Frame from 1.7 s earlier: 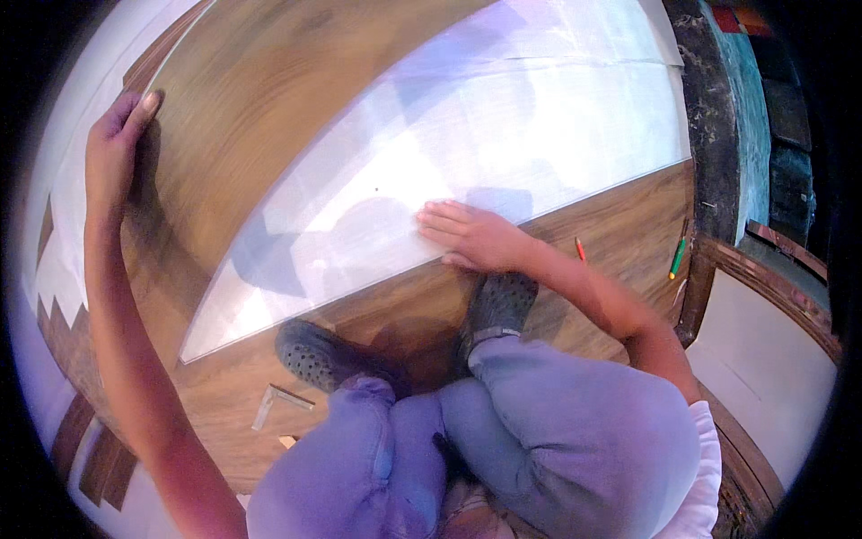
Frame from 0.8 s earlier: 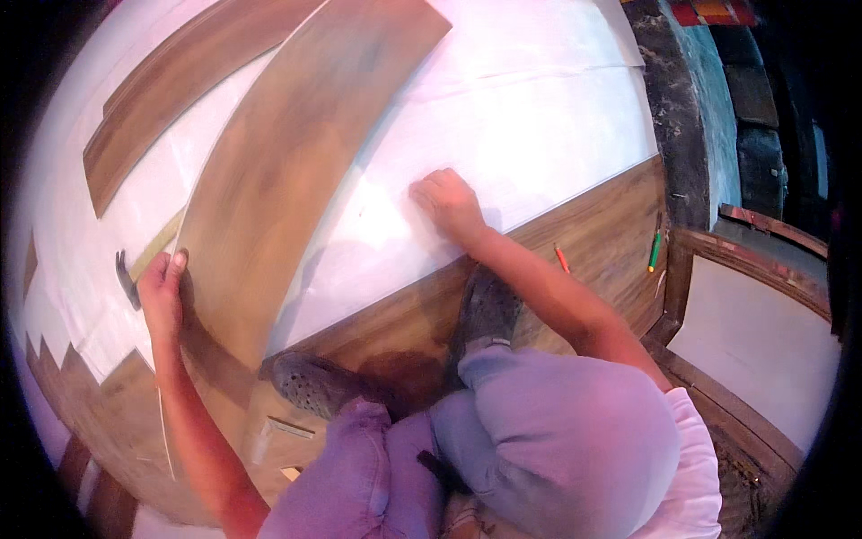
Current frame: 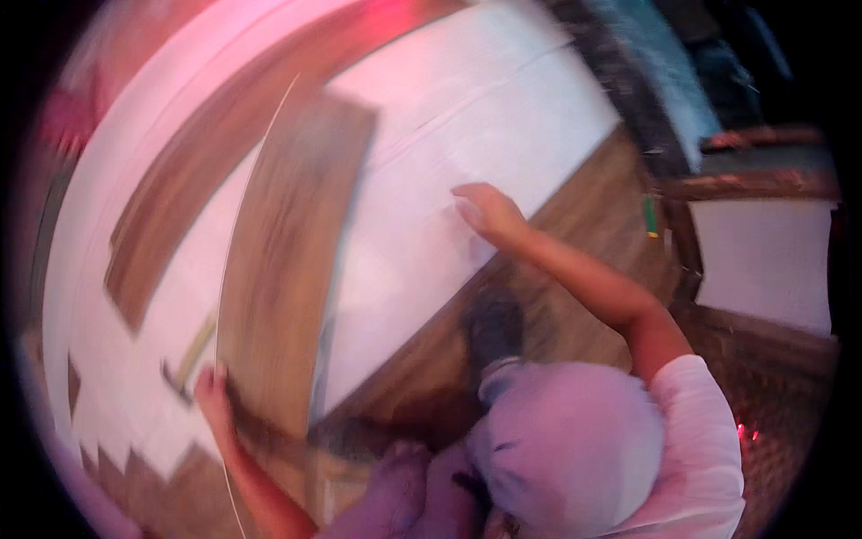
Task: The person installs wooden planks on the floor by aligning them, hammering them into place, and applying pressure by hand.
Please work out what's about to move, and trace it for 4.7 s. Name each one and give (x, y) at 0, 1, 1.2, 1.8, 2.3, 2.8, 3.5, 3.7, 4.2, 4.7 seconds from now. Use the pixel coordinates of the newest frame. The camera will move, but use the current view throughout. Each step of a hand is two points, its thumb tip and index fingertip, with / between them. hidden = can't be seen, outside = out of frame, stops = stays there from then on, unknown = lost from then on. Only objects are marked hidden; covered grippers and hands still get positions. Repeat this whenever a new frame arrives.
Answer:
wooden floor plank: (276, 310) (257, 341) (254, 341) (274, 325) (296, 305) (331, 352) (314, 368) (314, 362) (310, 362) (307, 360)
left hand: (219, 368)/(216, 387) (204, 389)/(207, 408) (203, 389)/(208, 408) (218, 369)/(218, 389) (230, 370)/(228, 386) (315, 309)/(303, 326) (274, 351)/(265, 360) (264, 356)/(257, 365) (260, 355)/(254, 364) (254, 357)/(250, 365)
right hand: (461, 209)/(456, 192) (368, 281)/(365, 277) (452, 189)/(450, 180) (396, 300)/(368, 266) (464, 202)/(470, 166) (442, 204)/(423, 183) (410, 197)/(443, 187) (406, 191)/(441, 180) (403, 189)/(439, 177) (399, 177)/(438, 164)

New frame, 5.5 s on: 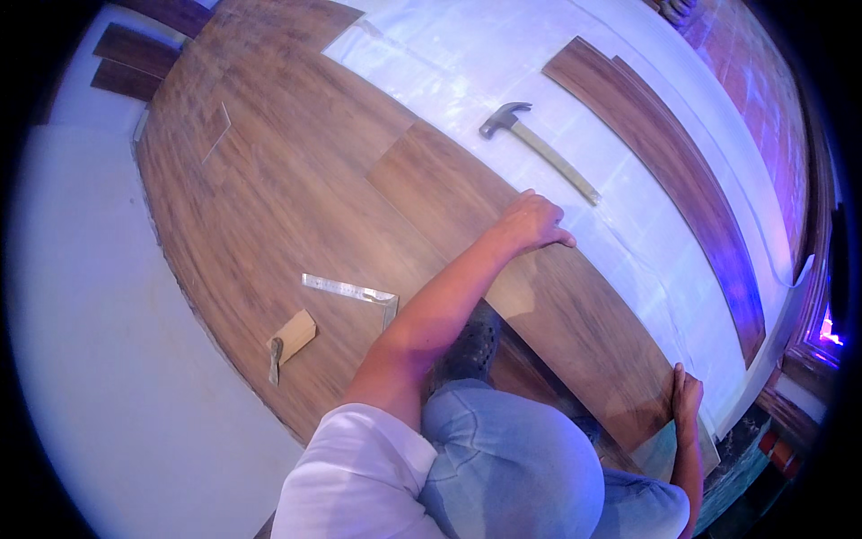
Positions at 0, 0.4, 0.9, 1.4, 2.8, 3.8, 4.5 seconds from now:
wooden floor plank: (532, 276) (530, 278) (528, 270) (517, 274) (564, 322) (500, 243) (492, 230)
claw hammer: (539, 148) (539, 148) (539, 148) (539, 148) (539, 148) (526, 137) (510, 123)
left hand: (574, 245)/(549, 228) (572, 249)/(547, 232) (569, 233)/(545, 231) (562, 225)/(542, 232) (537, 224)/(526, 216) (534, 246)/(544, 237) (540, 247)/(548, 236)
right hand: (680, 364)/(680, 386) (679, 367)/(678, 389) (665, 360)/(664, 380) (652, 354)/(649, 369) (619, 366)/(638, 357) (538, 158)/(547, 146) (516, 147)/(524, 146)

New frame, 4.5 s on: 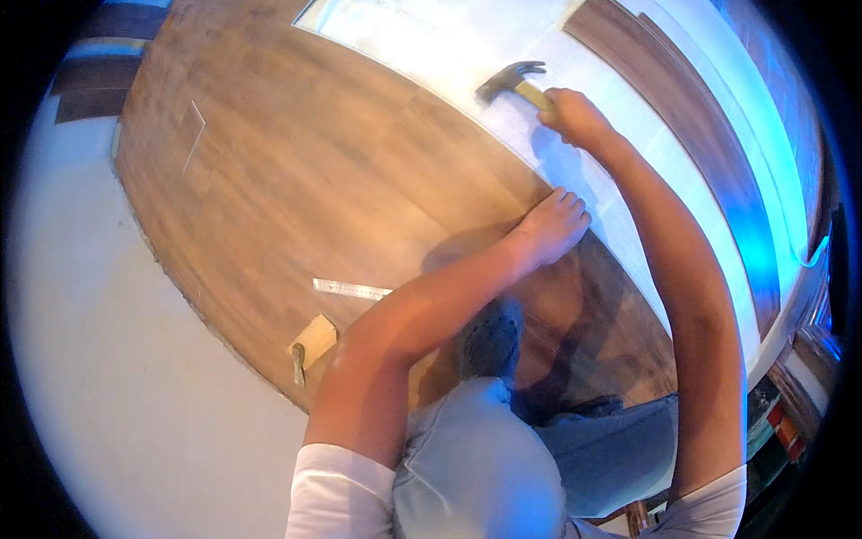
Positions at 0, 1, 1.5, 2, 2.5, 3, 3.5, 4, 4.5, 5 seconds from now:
wooden floor plank: (519, 222) (523, 219) (519, 217) (488, 201) stops
claw hammer: (529, 93) (533, 110) (524, 108) (550, 117) (577, 123) (583, 141) stops
left hand: (568, 232)/(576, 219) (568, 229)/(574, 220) (567, 228)/(576, 216) (550, 193)/(534, 156) (453, 123)/(412, 102) (403, 151)/(375, 136) (360, 151)/(352, 130) (362, 148)/(355, 129) (358, 151)/(355, 135) (348, 150)/(345, 131)
right hand: (538, 121)/(547, 118) (548, 132)/(551, 119) (536, 132)/(541, 123) (563, 144)/(567, 132) (599, 183)/(601, 152) (549, 285)/(534, 251) (602, 297)/(592, 263) (468, 201)/(448, 164) (390, 195)/(391, 150) (411, 254)/(398, 222)

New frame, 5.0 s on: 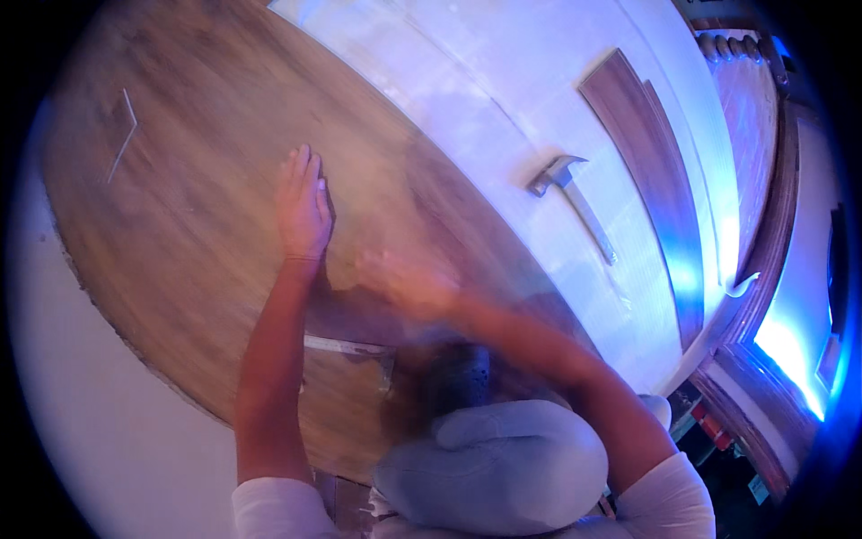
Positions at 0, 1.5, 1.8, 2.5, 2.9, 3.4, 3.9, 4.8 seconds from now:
claw hammer: (574, 199) (574, 199) (574, 199) (574, 199) (574, 199) (574, 199) (580, 245) (221, 179)
wooden floor plank: (660, 182) (660, 182) (660, 182) (660, 182) (660, 182) (660, 182) (660, 182) (632, 227)
left hand: (319, 181)/(316, 157) (479, 335)/(486, 303) (516, 324)/(522, 295) (517, 315)/(513, 289) (366, 295)/(342, 273) (515, 175)/(531, 155) (550, 229)/(565, 223) (236, 237)/(212, 207)
right hand: (384, 302)/(369, 267) (548, 420)/(558, 417) (615, 399)/(627, 398) (589, 403)/(598, 407) (530, 434)/(540, 432) (532, 430)/(536, 429) (565, 452)/(540, 446) (654, 258)/(643, 254)

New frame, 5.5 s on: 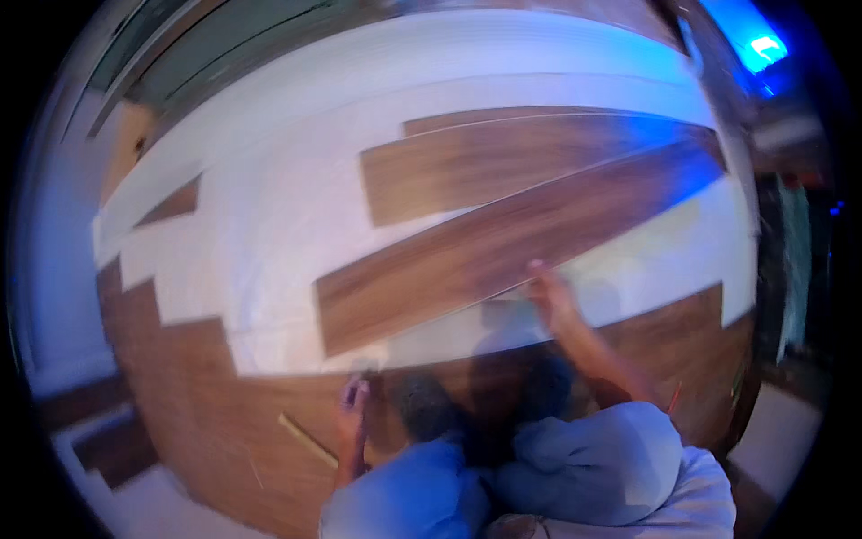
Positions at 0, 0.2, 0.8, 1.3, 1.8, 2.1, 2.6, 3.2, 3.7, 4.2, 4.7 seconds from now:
wooden floor plank: (519, 240) (481, 260) (412, 288) (416, 302) (415, 301) (417, 303) (417, 307) (416, 316) (408, 313) (405, 320) (469, 312)
left hand: (348, 398)/(341, 385) (359, 382)/(356, 361) (299, 371)/(303, 363) (295, 370)/(296, 368) (293, 372)/(293, 363) (290, 373)/(289, 363) (287, 376)/(286, 366) (290, 376)/(296, 372) (293, 371)/(305, 391) (292, 374)/(301, 392) (385, 300)/(380, 274)
right hand: (513, 265)/(507, 275) (452, 319)/(446, 316) (606, 249)/(596, 243) (593, 297)/(585, 285) (593, 305)/(587, 289) (593, 311)/(586, 293) (603, 316)/(594, 300) (614, 332)/(608, 313) (584, 318)/(575, 308) (567, 312)/(558, 306) (560, 319)/(553, 325)

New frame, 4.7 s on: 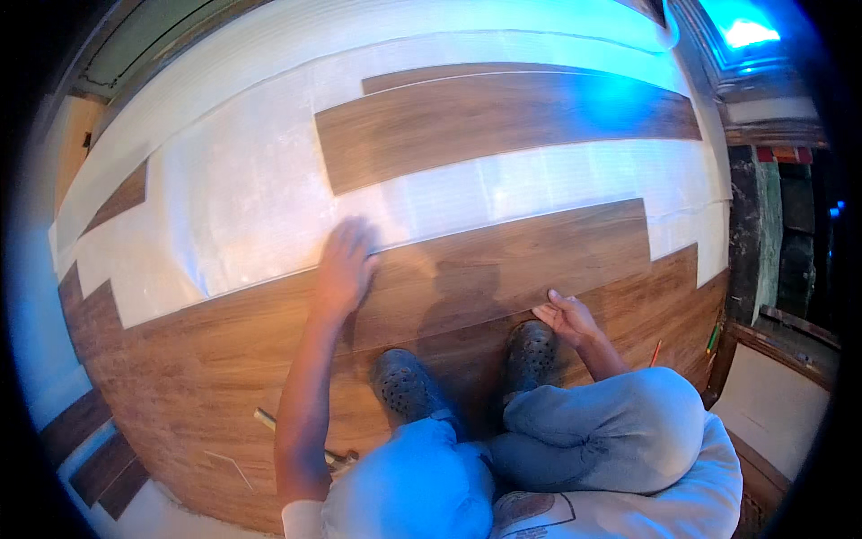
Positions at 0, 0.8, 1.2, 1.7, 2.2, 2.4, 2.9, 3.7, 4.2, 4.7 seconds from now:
wooden floor plank: (465, 276) (486, 289) (518, 289) (529, 276) (447, 289) (467, 287) (444, 287) (402, 288) (437, 282) (451, 282)
left hand: (379, 258)/(375, 229) (471, 226)/(473, 209) (487, 250)/(474, 249) (473, 249)/(461, 249) (502, 239)/(489, 240) (508, 238)/(494, 241) (504, 229)/(494, 231) (316, 300)/(307, 252) (300, 303)/(293, 258) (297, 300)/(292, 260)
right hand: (560, 292)/(552, 297) (555, 314)/(545, 314) (552, 330)/(545, 339) (630, 175)/(652, 181) (654, 186)/(655, 180) (657, 180)/(662, 189) (581, 232)/(585, 214) (575, 229)/(588, 212) (566, 235)/(573, 216) (563, 246)/(568, 217)

